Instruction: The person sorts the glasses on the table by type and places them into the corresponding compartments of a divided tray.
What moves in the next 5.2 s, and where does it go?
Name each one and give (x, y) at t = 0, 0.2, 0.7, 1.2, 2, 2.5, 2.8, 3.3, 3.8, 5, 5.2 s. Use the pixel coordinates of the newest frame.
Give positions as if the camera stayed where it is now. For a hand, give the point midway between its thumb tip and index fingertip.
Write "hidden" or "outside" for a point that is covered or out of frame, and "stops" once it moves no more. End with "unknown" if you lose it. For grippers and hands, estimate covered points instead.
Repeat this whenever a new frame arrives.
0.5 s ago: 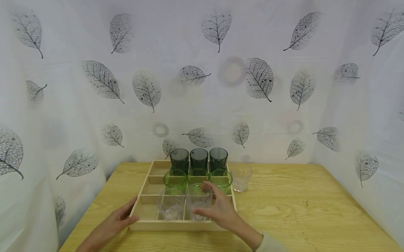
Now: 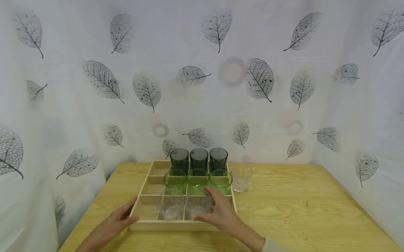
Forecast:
right hand: (199, 203) (201, 201) (215, 202) (232, 200) (259, 195) (259, 191) (257, 186) (252, 179) (246, 173) stops

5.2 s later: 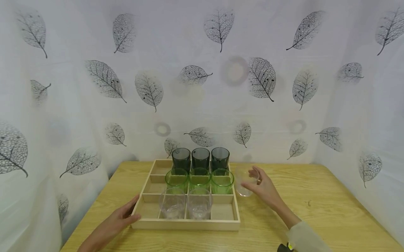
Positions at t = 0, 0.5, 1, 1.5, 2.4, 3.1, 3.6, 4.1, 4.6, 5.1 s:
clear glass: (246, 181) (251, 188) (254, 194) (259, 204) (247, 212) (231, 201) (226, 199) (226, 202) stops
right hand: (247, 174) (252, 180) (255, 187) (259, 197) (247, 204) (231, 195) (226, 193) (226, 197) (226, 202) (230, 200)

